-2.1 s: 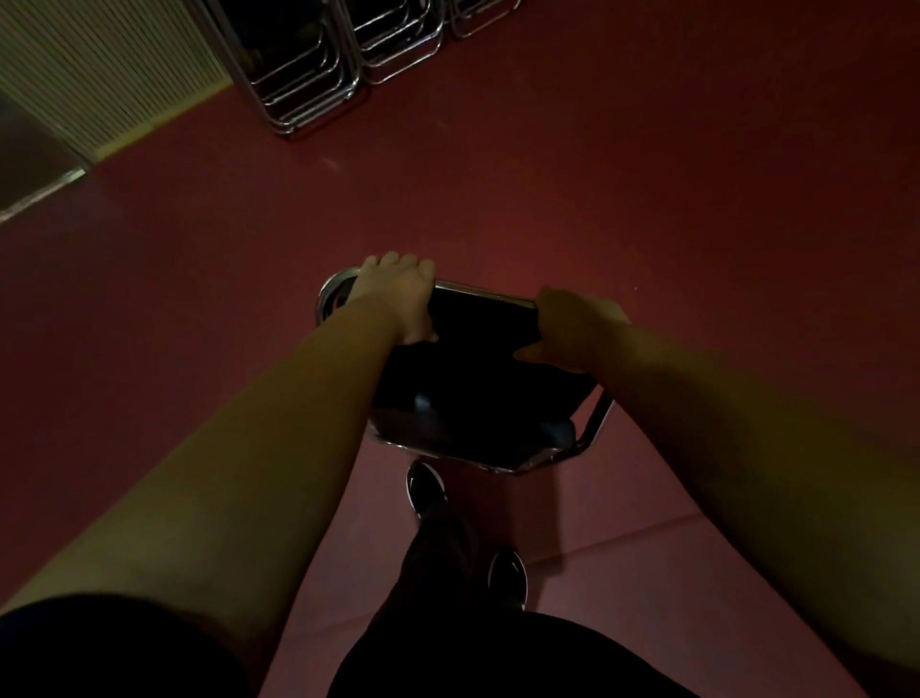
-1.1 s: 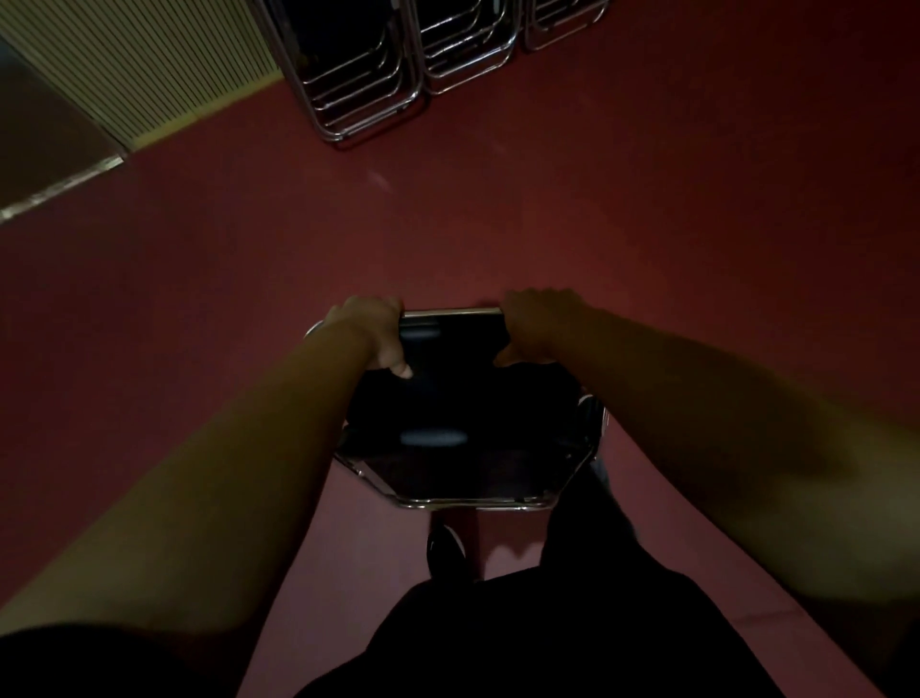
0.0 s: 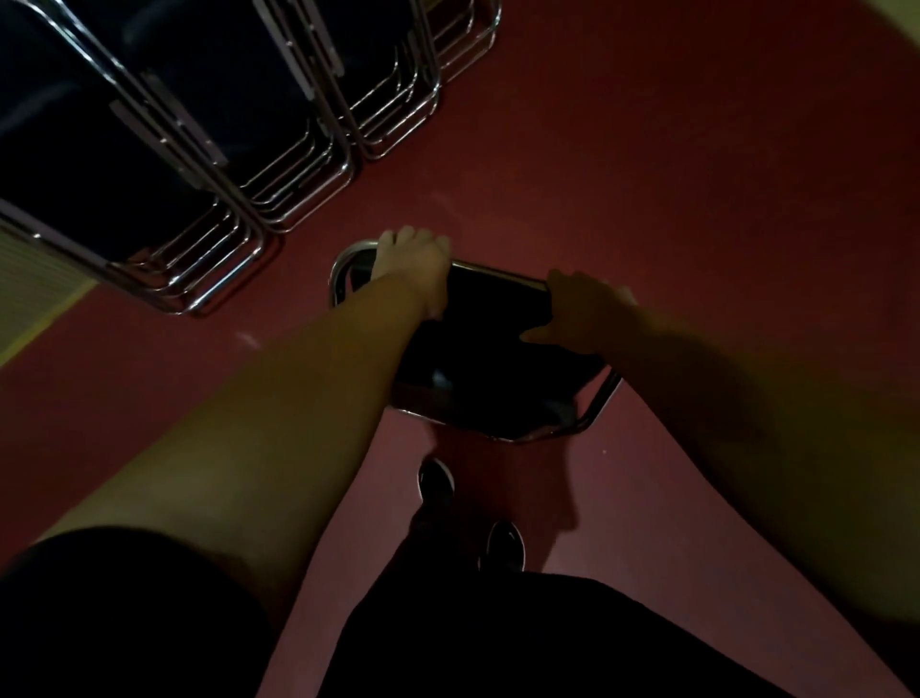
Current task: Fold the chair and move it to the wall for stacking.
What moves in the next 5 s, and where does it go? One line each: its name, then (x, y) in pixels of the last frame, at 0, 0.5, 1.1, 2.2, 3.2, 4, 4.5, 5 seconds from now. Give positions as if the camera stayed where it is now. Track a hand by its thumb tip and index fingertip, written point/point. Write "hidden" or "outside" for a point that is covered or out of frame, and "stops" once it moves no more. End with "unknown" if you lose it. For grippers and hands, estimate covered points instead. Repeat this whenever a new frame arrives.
black padded folding chair with chrome frame: (482, 350) (479, 271) (472, 202) outside outside outside outside outside
left hand: (439, 312)/(435, 255) (441, 223)/(446, 191) (425, 172)/(431, 138) outside outside outside outside outside
right hand: (521, 339)/(555, 288) (504, 249)/(553, 222) (496, 176)/(526, 148) outside outside outside outside outside

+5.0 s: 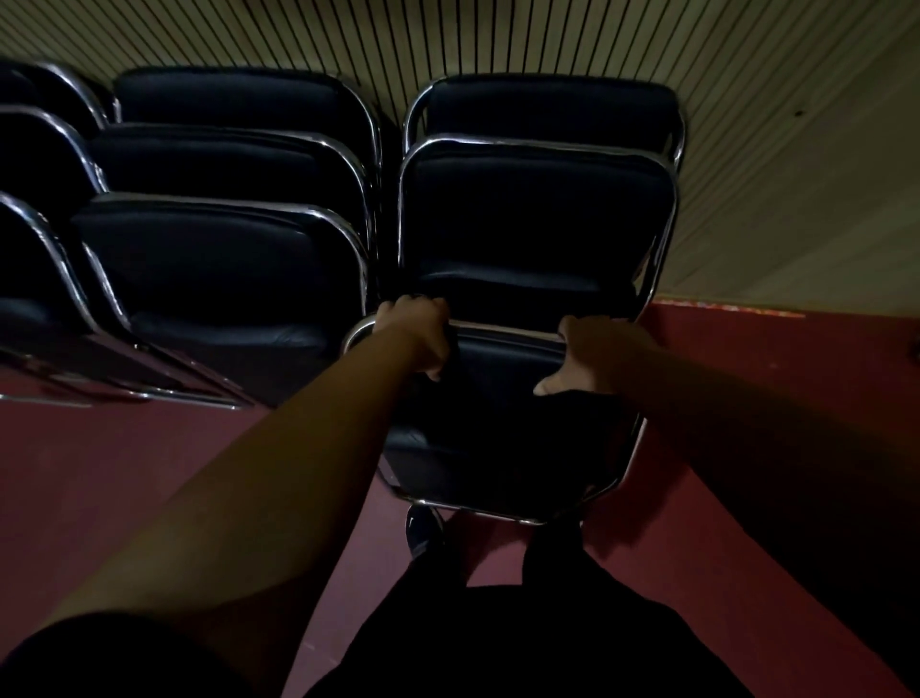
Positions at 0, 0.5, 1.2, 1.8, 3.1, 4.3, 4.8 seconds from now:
black padded folding chair with chrome frame: (503, 425) (521, 338) (533, 328) (524, 337) (509, 339) (529, 327) (523, 325)
left hand: (438, 377)/(438, 327) (475, 285)/(462, 227) (481, 267)/(476, 217) (476, 284)/(468, 225) (457, 285)/(448, 230) (479, 278)/(492, 217) (479, 260)/(484, 207)
right hand: (533, 397)/(565, 337) (567, 284)/(597, 239) (578, 273)/(607, 224) (571, 284)/(600, 239) (546, 282)/(577, 231) (596, 289)/(603, 233) (591, 273)/(603, 214)

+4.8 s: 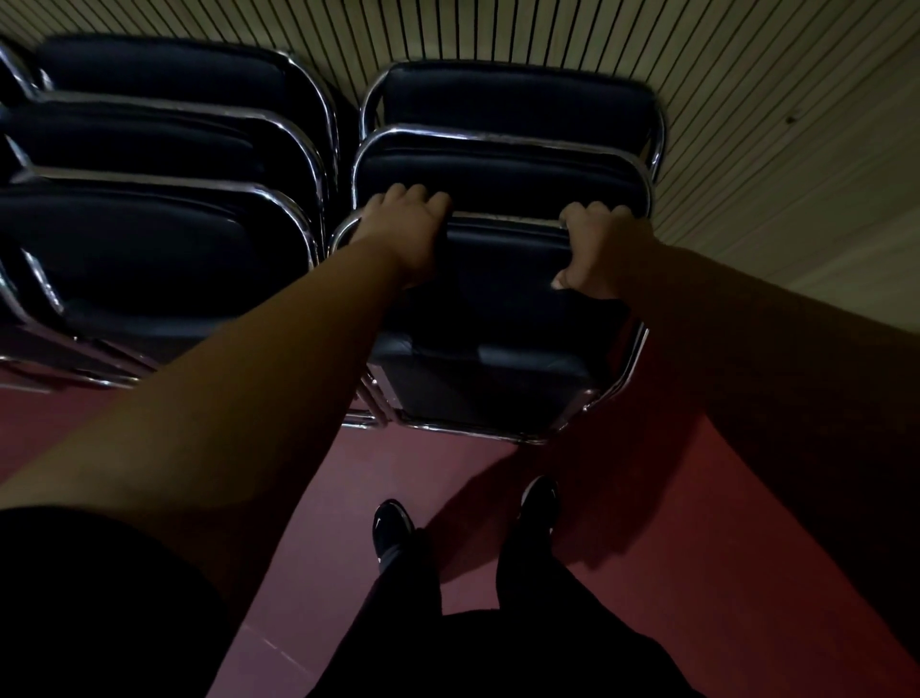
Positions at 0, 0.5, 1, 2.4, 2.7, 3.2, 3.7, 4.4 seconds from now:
left hand: (432, 268)/(440, 209) (388, 240)/(369, 197) outside unknown
right hand: (551, 288)/(570, 224) (473, 221)/(497, 224) outside outside unknown

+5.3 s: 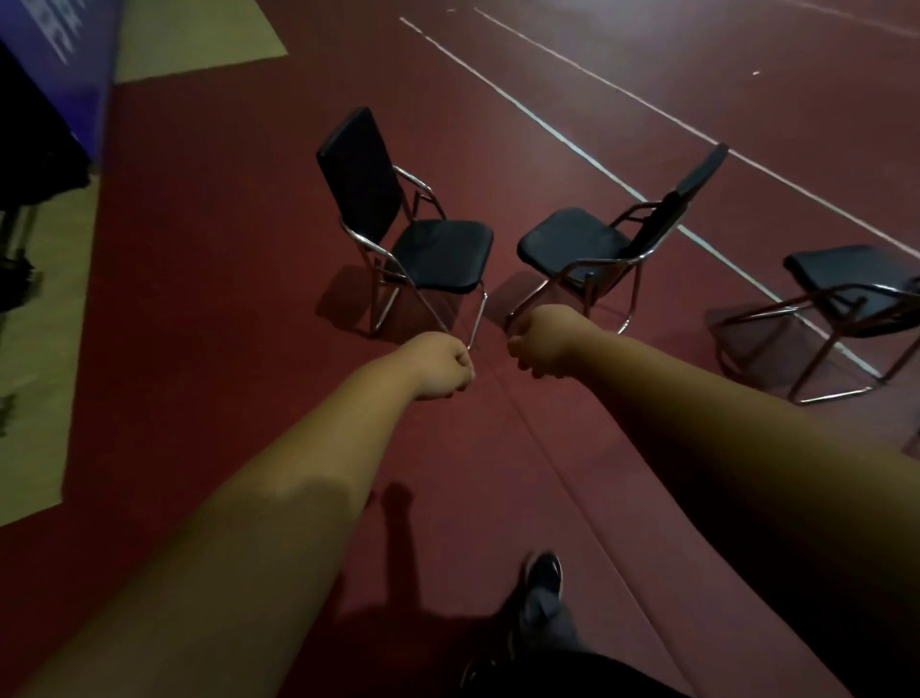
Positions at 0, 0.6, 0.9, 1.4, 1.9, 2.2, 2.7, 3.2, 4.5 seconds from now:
black padded folding chair with chrome frame: (414, 245) (414, 245) (414, 245) (414, 245) (405, 234) (397, 245) (426, 254) (434, 267) (487, 271)
left hand: (466, 377)/(467, 384) (432, 232)/(431, 240) (397, 195)/(397, 203) (337, 138)/(340, 144) (338, 141)/(325, 136) (342, 142)/(323, 139) (406, 151)/(398, 150) (380, 163)/(377, 170) (443, 158)/(451, 160)
right hand: (519, 347)/(522, 360) (465, 220)/(466, 235) (425, 182)/(431, 193) (369, 143)/(370, 153) (370, 150)/(371, 152) (375, 139)/(378, 149) (401, 112)/(420, 132) (419, 128)/(426, 132) (464, 124)/(472, 143)

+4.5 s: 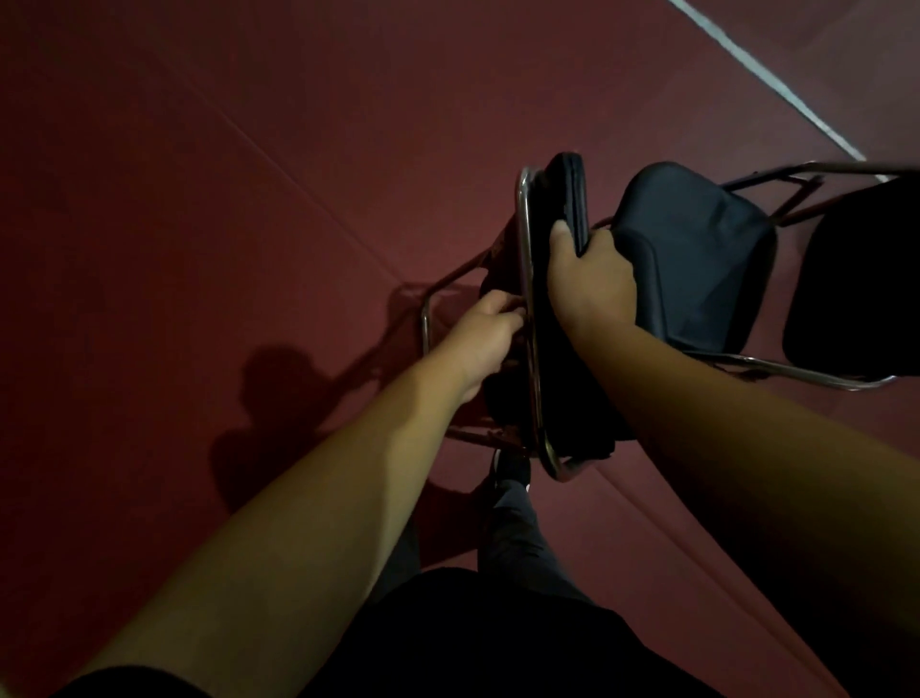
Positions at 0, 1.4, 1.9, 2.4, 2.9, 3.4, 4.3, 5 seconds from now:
black padded folding chair with chrome frame: (546, 338) (438, 337) (411, 334) (330, 333) (335, 365) (344, 370) (334, 470) outside
left hand: (518, 318)/(533, 310) (287, 267)/(307, 315) (222, 273)/(247, 317) (105, 289)/(139, 311) (113, 281)/(148, 327) (201, 362)/(145, 380) (242, 652)/(218, 676) outside
right hand: (566, 223)/(577, 248) (466, 276)/(489, 267) (433, 301)/(471, 292) (295, 313)/(300, 309) (150, 264)/(36, 208) (185, 310)/(131, 295) (183, 630)/(119, 643) outside

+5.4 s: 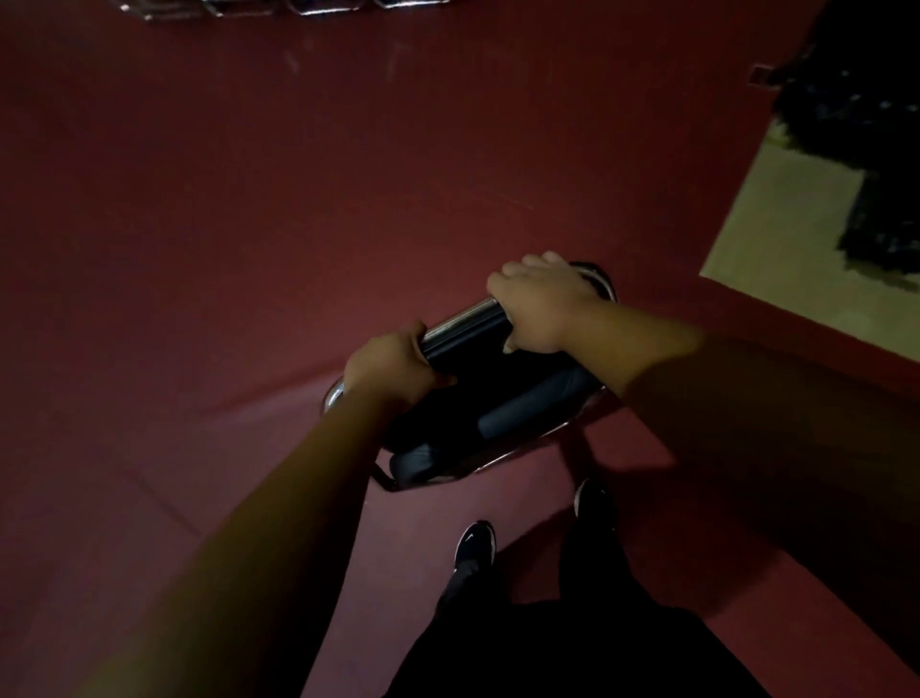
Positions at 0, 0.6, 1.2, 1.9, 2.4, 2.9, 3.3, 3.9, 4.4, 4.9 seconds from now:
black padded folding chair with chrome frame: (482, 396) (490, 369) (454, 326) (419, 194) (442, 36) (437, 29) (379, 46) (313, 50) outside outside
left hand: (459, 376)/(430, 346) (460, 343)/(428, 325) (419, 306)/(388, 283) (381, 182)/(357, 175) (415, 13)/outside (410, 4)/outside (347, 22)/(333, 9) (274, 49)/(259, 41) outside outside
right hand: (503, 355)/(501, 301) (506, 323)/(500, 276) (460, 278)/(446, 232) (419, 167)/(422, 151) (451, 10)/outside (446, 4)/outside (383, 18)/outside (310, 19)/(307, 5) outside outside

